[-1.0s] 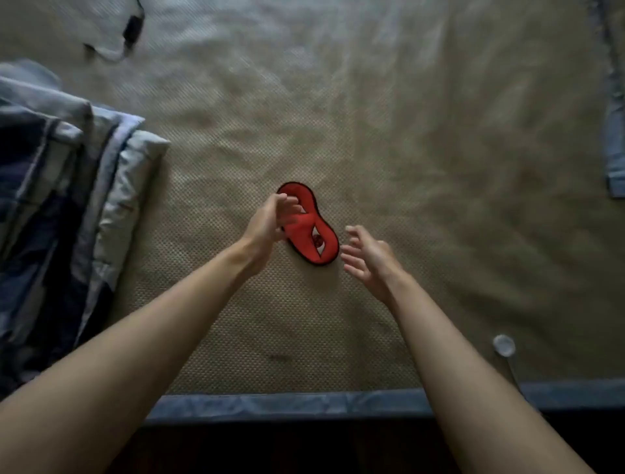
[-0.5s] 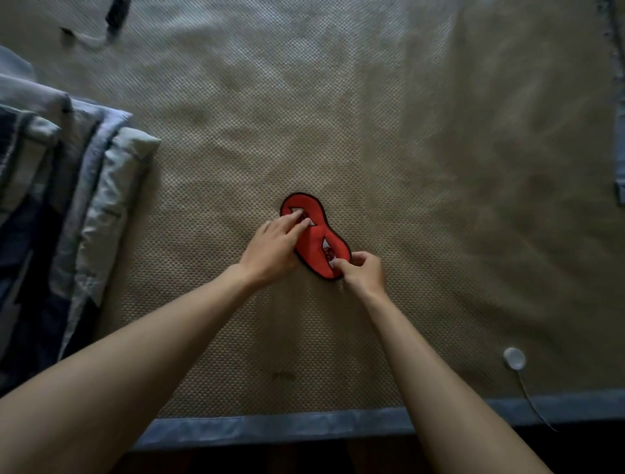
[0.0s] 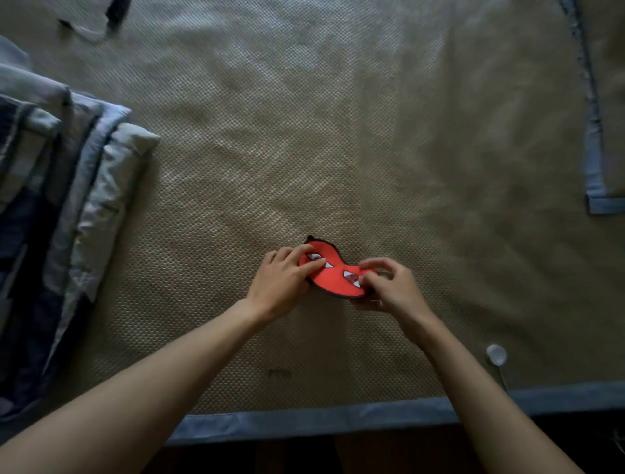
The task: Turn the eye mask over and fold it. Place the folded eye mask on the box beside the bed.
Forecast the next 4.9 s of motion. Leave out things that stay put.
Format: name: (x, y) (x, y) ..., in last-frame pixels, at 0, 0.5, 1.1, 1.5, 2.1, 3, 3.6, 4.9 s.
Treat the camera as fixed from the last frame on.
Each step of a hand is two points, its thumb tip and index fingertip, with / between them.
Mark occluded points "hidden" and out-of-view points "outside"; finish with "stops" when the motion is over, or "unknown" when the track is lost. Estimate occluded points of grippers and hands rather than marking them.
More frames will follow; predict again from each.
red and black eye mask: (334, 271) (346, 274) (326, 274) (320, 286) (317, 305) (302, 296) (316, 278) (307, 286)
left hand: (309, 282)/(324, 260) (324, 277)/(314, 286) (304, 295)/(302, 280) (295, 281)/(299, 279) (311, 305)/(316, 284) (317, 262)/(313, 264) (299, 287)/(305, 278) (305, 317)/(304, 284)
right hand: (361, 282)/(359, 266) (393, 262)/(369, 267) (372, 260)/(352, 266) (326, 297)/(345, 290) (331, 293)/(332, 297) (314, 294)/(309, 296) (334, 296)/(321, 279) (329, 283)/(324, 287)

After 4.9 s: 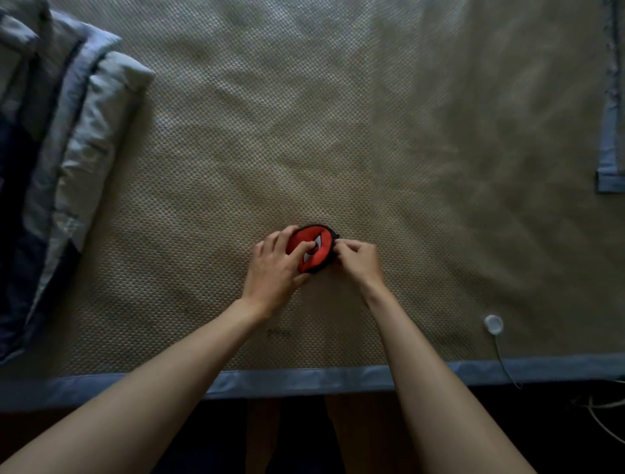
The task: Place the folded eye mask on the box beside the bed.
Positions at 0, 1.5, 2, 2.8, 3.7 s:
red and black eye mask: (311, 247) (563, 340) outside outside outside
left hand: (308, 279)/(308, 245) (556, 334)/(546, 319) outside outside outside
right hand: (335, 245)/(328, 250) (568, 366)/(553, 357) outside outside outside

